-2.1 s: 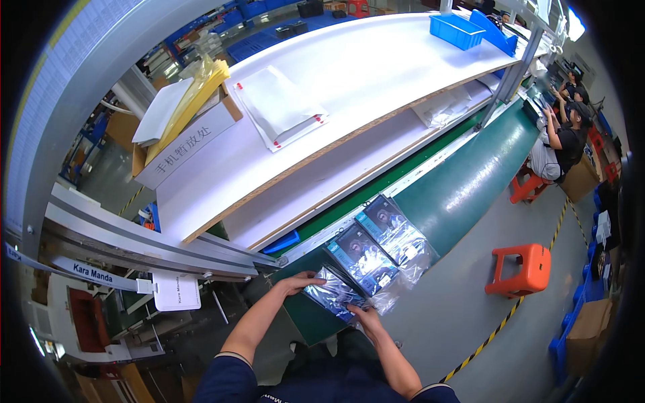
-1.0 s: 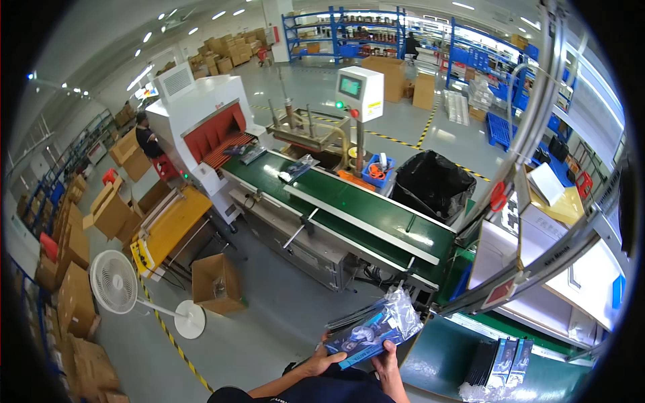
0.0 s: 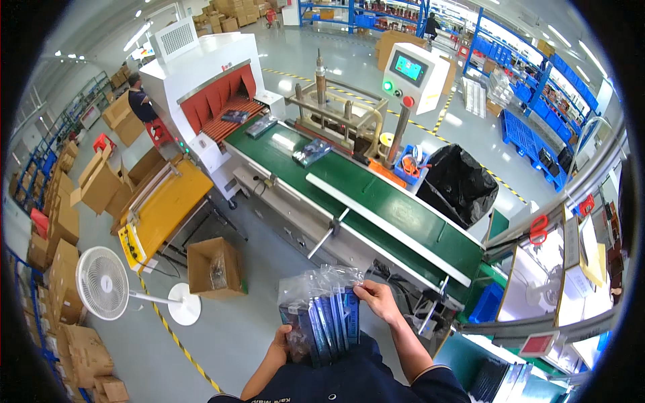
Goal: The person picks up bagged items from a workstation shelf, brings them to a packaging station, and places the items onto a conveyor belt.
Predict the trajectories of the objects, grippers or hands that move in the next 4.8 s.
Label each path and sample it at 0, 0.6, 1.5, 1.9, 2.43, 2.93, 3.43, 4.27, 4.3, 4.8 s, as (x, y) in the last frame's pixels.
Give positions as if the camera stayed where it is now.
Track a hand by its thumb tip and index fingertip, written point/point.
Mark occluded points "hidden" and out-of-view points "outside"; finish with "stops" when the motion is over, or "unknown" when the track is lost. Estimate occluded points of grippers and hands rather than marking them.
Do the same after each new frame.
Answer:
stack of bagged blue boxes: (316, 322) (311, 263) (314, 236) (308, 229) (287, 196) (287, 224) (302, 222) (309, 207) (306, 204) (284, 213)
bagged blue box: (349, 314) (385, 189) (292, 83) stops
bagged blue box: hidden hidden hidden (352, 136) (376, 155) (382, 184) (382, 174) (339, 79) stops
bagged blue box: hidden hidden hidden hidden hidden hidden hidden (343, 179) (343, 180) (409, 209)
left hand: (287, 326)/(304, 324) (291, 259)/(306, 260) (289, 243)/(300, 244) (287, 226)/(300, 223) (260, 197)/(280, 189) (262, 222)/(278, 215) (280, 224)/(291, 217) (296, 209)/(303, 201) (292, 204)/(300, 197) (263, 207)/(279, 197)
right hand: (358, 289)/(356, 288) (405, 190)/(404, 197) (335, 199)/(333, 200) (346, 203)/(344, 205) (395, 187)/(392, 192) (402, 195)/(401, 199) (398, 190)/(402, 193) (341, 197)/(338, 199) (343, 198)/(340, 199) (428, 201)/(425, 205)

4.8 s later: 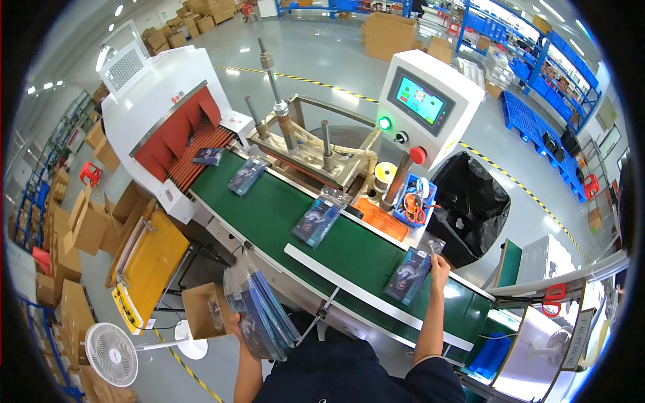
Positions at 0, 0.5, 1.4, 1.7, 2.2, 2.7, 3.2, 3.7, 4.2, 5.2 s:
stack of bagged blue boxes: (260, 316) (281, 324) (293, 327) (276, 302) (270, 310) (282, 313) (289, 324) (293, 332) (310, 325) (306, 307)
bagged blue box: (409, 276) (372, 257) (233, 170) stops
bagged blue box: hidden hidden (323, 317) (325, 326) (450, 294) (425, 277) (399, 267) (376, 254) (296, 209) (296, 209)
bagged blue box: hidden hidden hidden hidden hidden hidden hidden hidden (329, 321) (445, 302)
left hand: (235, 314)/(251, 296) (256, 324)/(270, 311) (280, 325)/(288, 308) (255, 300)/(268, 288) (247, 303)/(261, 294) (262, 308)/(275, 301) (266, 317)/(282, 312) (282, 324)/(285, 311) (298, 316)/(305, 308) (286, 295)/(301, 289)
right hand: (432, 254)/(429, 257) (398, 241)/(400, 243) (316, 292)/(314, 292) (333, 297)/(331, 298) (472, 276)/(470, 281) (444, 264)/(447, 266) (417, 259)/(418, 259) (393, 250)/(394, 252) (340, 296)/(331, 293) (469, 285)/(464, 285)

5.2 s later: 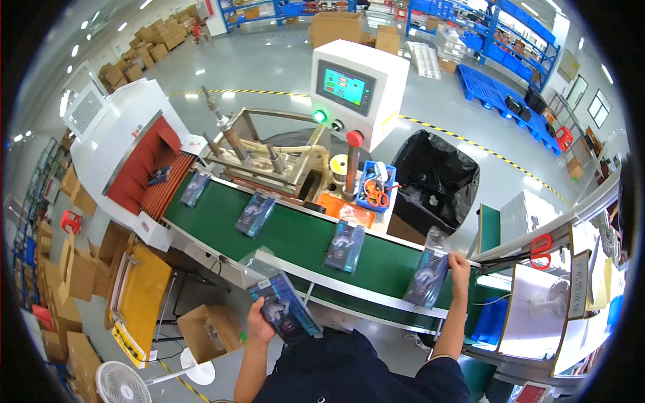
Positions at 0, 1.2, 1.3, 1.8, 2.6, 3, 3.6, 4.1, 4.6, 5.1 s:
bagged blue box: (255, 215) (255, 215) (255, 215) (255, 215) (255, 215) (255, 215) (169, 190) (148, 212) (154, 182) (154, 182)
bagged blue box: (427, 278) (355, 249) stops
bagged blue box: (282, 306) (280, 319) (282, 320) (348, 283) (448, 277) (436, 265) (314, 245) stops
clear plastic film scrap: hidden hidden hidden hidden hidden hidden (208, 187) (227, 209) (255, 261) (247, 278)
left hand: (260, 298)/(274, 289) (276, 311)/(284, 304) (280, 312)/(286, 304) (301, 310)/(306, 295) (201, 253)/(190, 245) (204, 206)/(187, 193) (194, 224)/(182, 202) (173, 245)/(160, 221) (164, 200)/(148, 189) (213, 233)/(213, 221)
right hand: (447, 256)/(442, 258) (312, 288)/(305, 284) (302, 295)/(297, 291) (376, 265)/(371, 267) (457, 258)/(456, 262) (425, 283)/(432, 268) (243, 236)/(246, 230) (231, 209)/(230, 210) (255, 263)/(257, 262) (246, 282)/(248, 280)

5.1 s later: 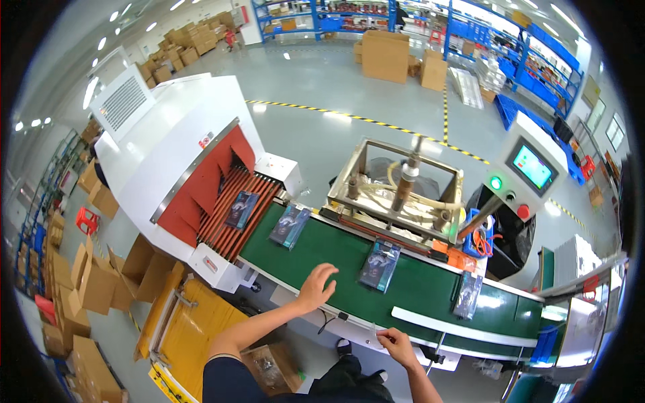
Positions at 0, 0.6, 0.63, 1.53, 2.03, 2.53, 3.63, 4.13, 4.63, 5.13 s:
stack of bagged blue boxes: hidden (548, 391) (548, 391) (548, 391) (548, 391) (548, 391) (543, 387) (542, 387) (545, 392) outside
clear plastic film scrap: (377, 333) (414, 393) (417, 397) (437, 94) hidden hidden hidden hidden hidden hidden
left hand: (335, 287)/(337, 273) (408, 395)/(409, 394) (412, 399)/(414, 397) (445, 126)/(433, 97) (569, 156)/(578, 139) outside/(547, 401) (551, 369)/(544, 370) (550, 368)/(543, 368) (553, 376)/(547, 372) (544, 396)/(539, 383)
right hand: (378, 339)/(377, 336) (417, 396)/(418, 391) (420, 400)/(420, 395) outside outside outside (540, 399)/(536, 395) (538, 400)/(536, 394) outside/(538, 398) outside

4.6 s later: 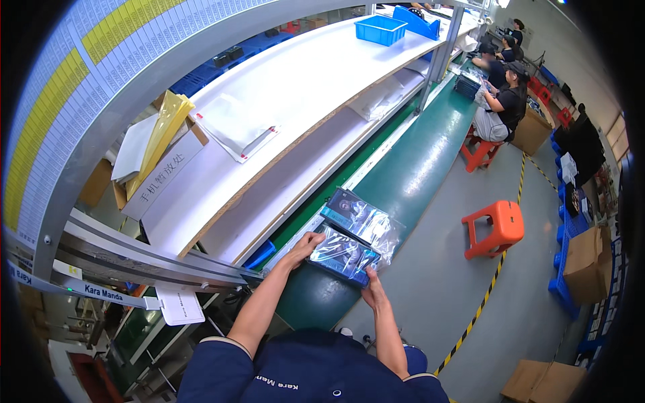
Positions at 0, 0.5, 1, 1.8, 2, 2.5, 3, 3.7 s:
stack of bagged blue boxes: (343, 256) (358, 283) (340, 347) outside outside hidden hidden hidden
bagged blue box: hidden hidden hidden hidden hidden outside (142, 312) (138, 318)
left hand: (322, 236)/(320, 236) (335, 271)/(324, 256) (309, 337)/(311, 336) outside/(261, 399) outside unknown
right hand: (368, 267)/(358, 261) (386, 291)/(373, 284) (369, 336)/(352, 321) (235, 369)/(241, 355) (236, 388)/(237, 385) (199, 395)/(201, 391) (143, 276)/(148, 275) (150, 289)/(155, 283)

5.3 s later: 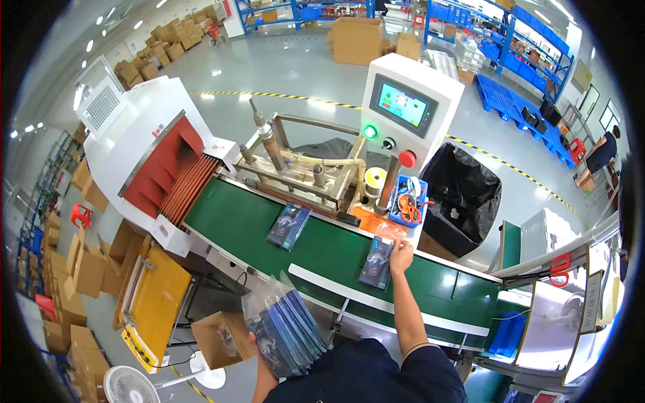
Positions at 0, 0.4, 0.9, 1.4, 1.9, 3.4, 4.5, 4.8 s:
stack of bagged blue boxes: (284, 332) (296, 333) hidden hidden hidden hidden (303, 335) (301, 336)
bagged blue box: hidden hidden (347, 301) (468, 290) (441, 279) (379, 263) (379, 263) (359, 254)
right hand: (395, 240)/(400, 242) (337, 274)/(338, 275) (365, 275)/(364, 278) (487, 265)/(487, 269) (455, 260)/(456, 263) (483, 269)/(481, 271) (446, 255)/(447, 255) (377, 243)/(379, 246)

